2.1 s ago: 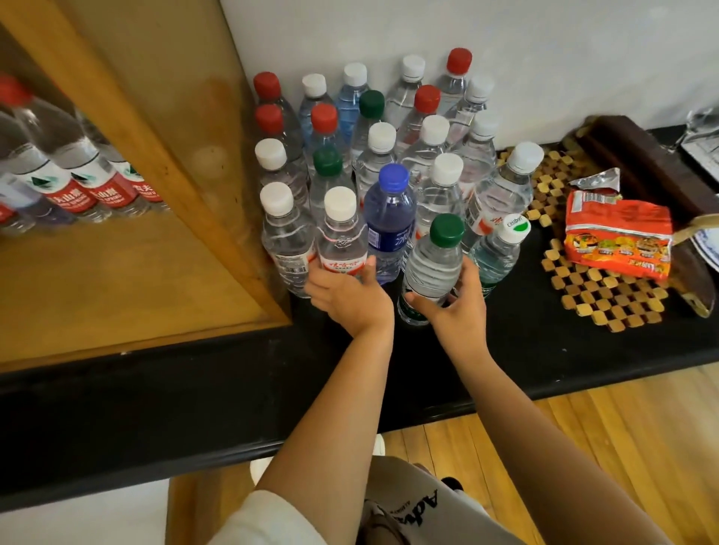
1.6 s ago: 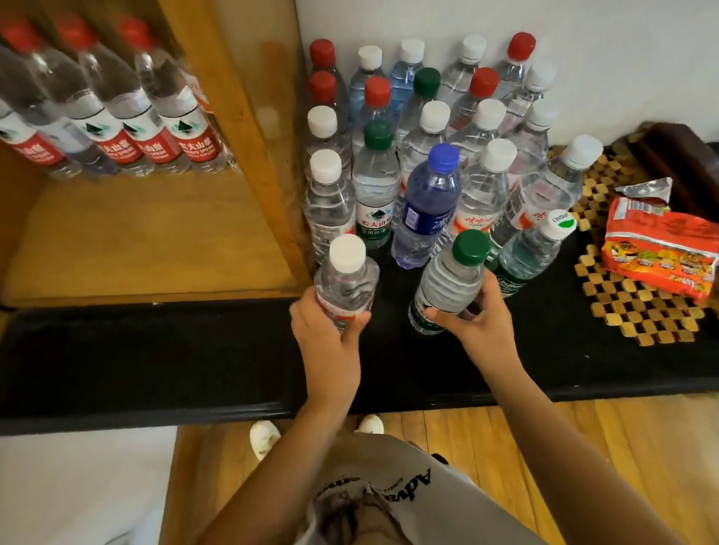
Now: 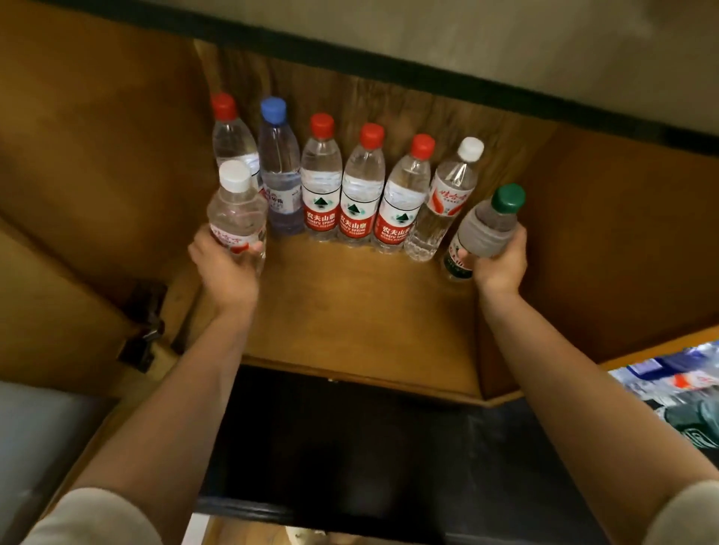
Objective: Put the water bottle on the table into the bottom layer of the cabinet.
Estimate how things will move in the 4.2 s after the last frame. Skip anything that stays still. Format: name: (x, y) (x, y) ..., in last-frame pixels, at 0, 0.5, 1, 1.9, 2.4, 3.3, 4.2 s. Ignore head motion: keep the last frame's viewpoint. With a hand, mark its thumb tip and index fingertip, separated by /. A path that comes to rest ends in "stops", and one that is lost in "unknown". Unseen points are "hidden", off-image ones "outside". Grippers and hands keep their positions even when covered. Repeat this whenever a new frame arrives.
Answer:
white-capped bottle with red and white label: (237, 222) (221, 198) (223, 205) (224, 203) (222, 190) (221, 189) (215, 202)
green-capped bottle with green and white label: (481, 234) (480, 217) (478, 209) (474, 213) (479, 213) (475, 218) (482, 210)
left hand: (254, 246)/(221, 227) (247, 218)/(202, 216) (247, 225)/(201, 216) (235, 231)/(246, 240) (222, 210)/(241, 212) (217, 202)/(239, 200) (410, 339)/(423, 331)
right hand: (467, 238)/(499, 214) (457, 222)/(484, 206) (461, 204)/(465, 201) (487, 171)/(521, 161) (491, 180)/(506, 167) (493, 178)/(503, 164) (488, 346)/(489, 299)

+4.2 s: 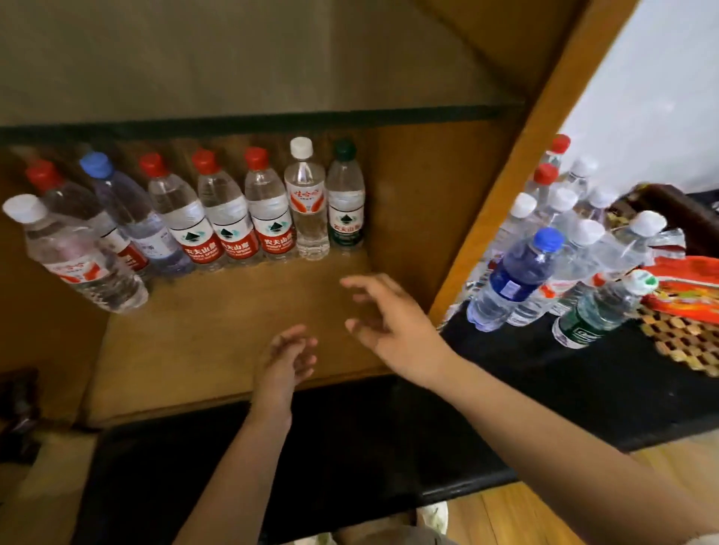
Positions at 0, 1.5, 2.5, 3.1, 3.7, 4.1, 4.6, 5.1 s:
white-capped bottle with red and white label: hidden (467, 285) (530, 370) (489, 389) (207, 368) (108, 314) (113, 306) (141, 307)
blue bottle with dark blue label: (513, 281) (572, 306) (565, 350) (529, 384) (307, 358) (234, 297) (212, 289) (210, 289)
left hand: (299, 337)/(308, 326) (465, 283)/(410, 309) (483, 399)/(460, 338) (469, 415)/(452, 353) (267, 396)/(238, 342) (172, 330)/(166, 300) (183, 323)/(163, 296) (177, 346)/(172, 348)
right hand: (346, 321)/(335, 279) (539, 312)/(543, 273) (533, 382)/(541, 308) (491, 419)/(502, 371) (300, 400)/(323, 342) (245, 340)/(255, 283) (225, 331)/(237, 276) (228, 330)/(240, 290)

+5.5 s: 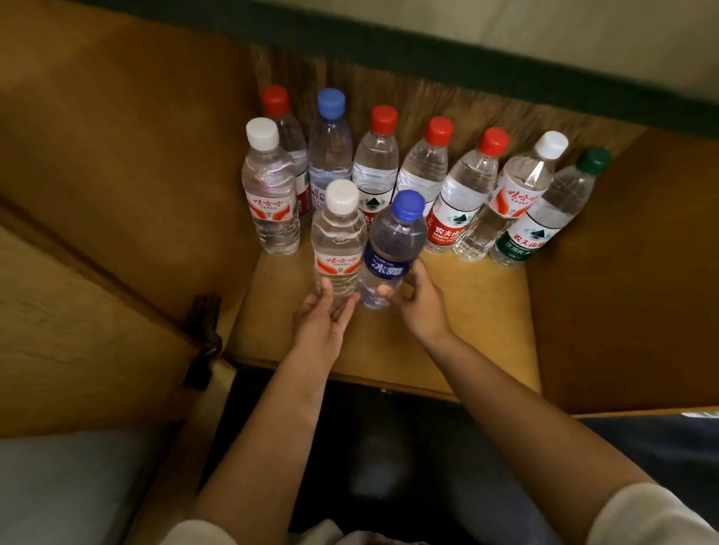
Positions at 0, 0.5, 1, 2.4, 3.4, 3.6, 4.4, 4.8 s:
white-capped bottle with red and white label: (339, 242) (321, 202) (321, 201) (315, 204) stops
blue bottle with dark blue label: (392, 249) (372, 209) stops
white-capped bottle with red and white label: outside outside outside outside outside outside (625, 479) (506, 416)
small bottle with white and green cap: outside outside outside outside outside outside (615, 467) (526, 425)
left hand: (331, 279)/(340, 279) (318, 232)/(320, 244) (317, 229)/(317, 242) (673, 476)/(670, 455) outside outside (643, 528)/(612, 437) (525, 458)/(501, 387)
right hand: (375, 284)/(394, 248) (361, 249)/(381, 224) (361, 246)/(381, 226) outside outside outside (627, 519)/(638, 459) (530, 475)/(541, 420)

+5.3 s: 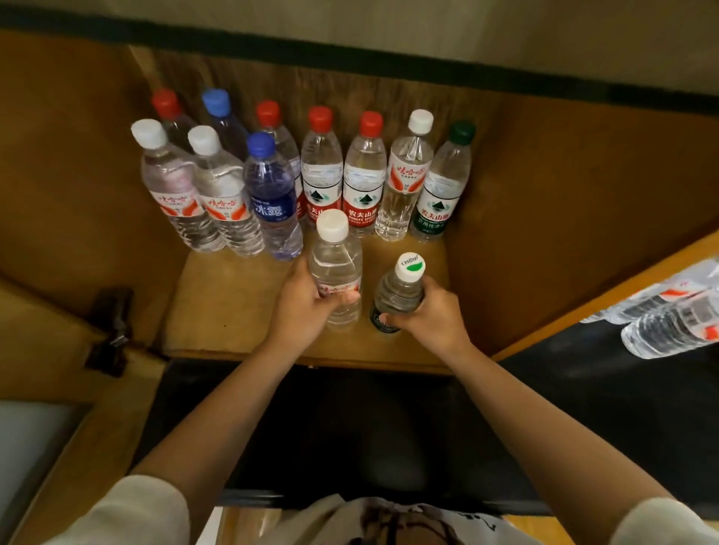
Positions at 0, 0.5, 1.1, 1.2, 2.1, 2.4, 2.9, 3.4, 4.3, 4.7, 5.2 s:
white-capped bottle with red and white label: (336, 267) (328, 214) (329, 214) (329, 213) (321, 199) (316, 199) stops
small bottle with white and green cap: (398, 293) (375, 241) (371, 231) (372, 231) (361, 219) stops
green-capped bottle with green and white label: hidden hidden hidden hidden hidden hidden hidden hidden (560, 289) (571, 292) (577, 339)
white-capped bottle with red and white label: (674, 326) (674, 326) (674, 326) (674, 326) (674, 326) (674, 326) (674, 326) (674, 326) (689, 311) (685, 313) (653, 343)
left hand: (359, 297)/(329, 250) (350, 239)/(318, 202) (328, 250)/(337, 258) (327, 244)/(338, 251) (319, 230)/(326, 240) (315, 231)/(322, 238) (333, 267)/(340, 265) (450, 376)/(466, 379) (608, 256)/(582, 217) (615, 263)/(593, 239) (630, 319)/(610, 289)
right hand: (376, 319)/(399, 279) (356, 264)/(378, 233) (352, 253)/(374, 224) (353, 253)/(374, 224) (345, 240)/(358, 223) (342, 236)/(359, 219) (366, 263)/(394, 232) (486, 396)/(470, 380) (710, 320)/outside (706, 324)/outside (683, 367)/(696, 318)

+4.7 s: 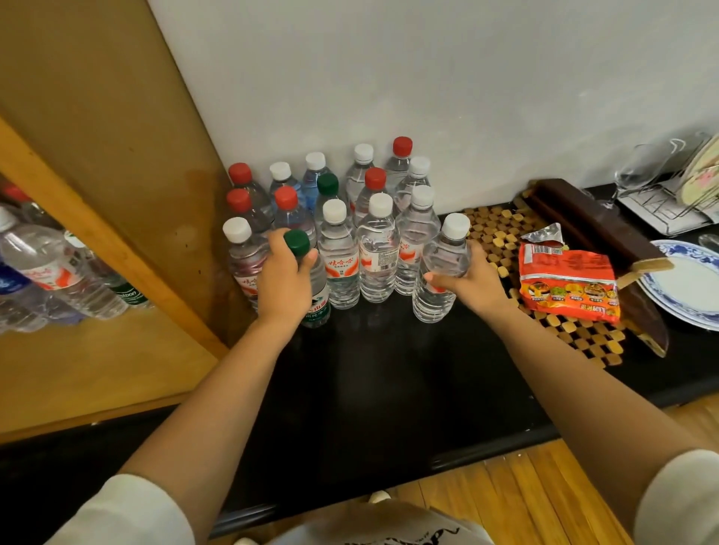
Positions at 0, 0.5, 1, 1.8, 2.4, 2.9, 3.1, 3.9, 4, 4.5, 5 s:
green-capped bottle with green and white label: (310, 281) (304, 325) (260, 384) (237, 394) (96, 410) (93, 333) (106, 322) (117, 308) (124, 296) (152, 250) (152, 249)
white-capped bottle with red and white label: (442, 270) (414, 305) (339, 356) (322, 382) (165, 403) (154, 336) (162, 329) (146, 316) (151, 300) (161, 246) (160, 242)
left hand: (310, 247)/(290, 231) (309, 294)/(293, 272) (271, 362)/(267, 331) (285, 423)/(246, 365) (154, 435)/(119, 381) (138, 361)/(109, 314) (143, 356)/(123, 307) (133, 339)/(135, 318) (142, 327)/(140, 309) (162, 280)/(173, 284) (157, 267)/(170, 275)
right hand: (423, 276)/(452, 242) (397, 321)/(419, 274) (322, 386)/(338, 317) (299, 434)/(323, 361) (152, 453)/(191, 368) (153, 372)/(185, 306) (159, 369)/(198, 304) (184, 335)/(179, 338) (188, 319)/(184, 323) (202, 263)/(191, 272) (204, 251)/(194, 263)

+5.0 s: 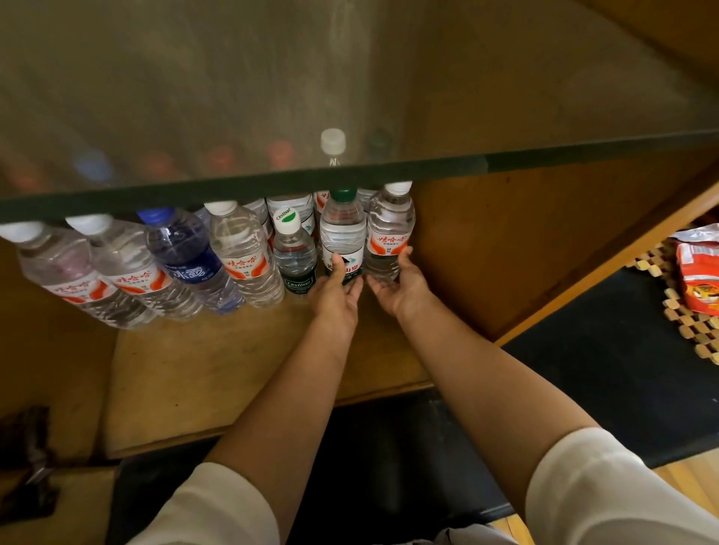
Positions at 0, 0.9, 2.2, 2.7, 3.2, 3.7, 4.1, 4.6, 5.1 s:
green-capped bottle with green and white label: (343, 236) (354, 248) stops
white-capped bottle with red and white label: (389, 233) (422, 239) hidden hidden hidden hidden hidden hidden hidden
white-capped bottle with red and white label: hidden hidden (490, 270) (507, 290) (552, 351) (570, 378) (553, 380) (546, 376) (534, 382)
white-capped bottle with red and white label: (613, 242) (613, 242) (643, 243) (696, 269) (692, 335) outside (624, 533) outside outside
left hand: (345, 256)/(337, 263) (469, 393)/(496, 390) (527, 254)/(498, 214) (537, 277)/(529, 257) (591, 321)/(580, 301) (610, 362)/(588, 330) (590, 360)/(564, 328) (596, 360)/(567, 335) (587, 408)/(558, 354)
right hand: (399, 241)/(377, 252) (491, 421)/(479, 410) (619, 245)/(634, 206) (666, 266)/(664, 235) (650, 328)/(629, 281) (593, 498)/(554, 423) (592, 501)/(583, 499) (575, 322)/(583, 294) (566, 360)/(574, 323)

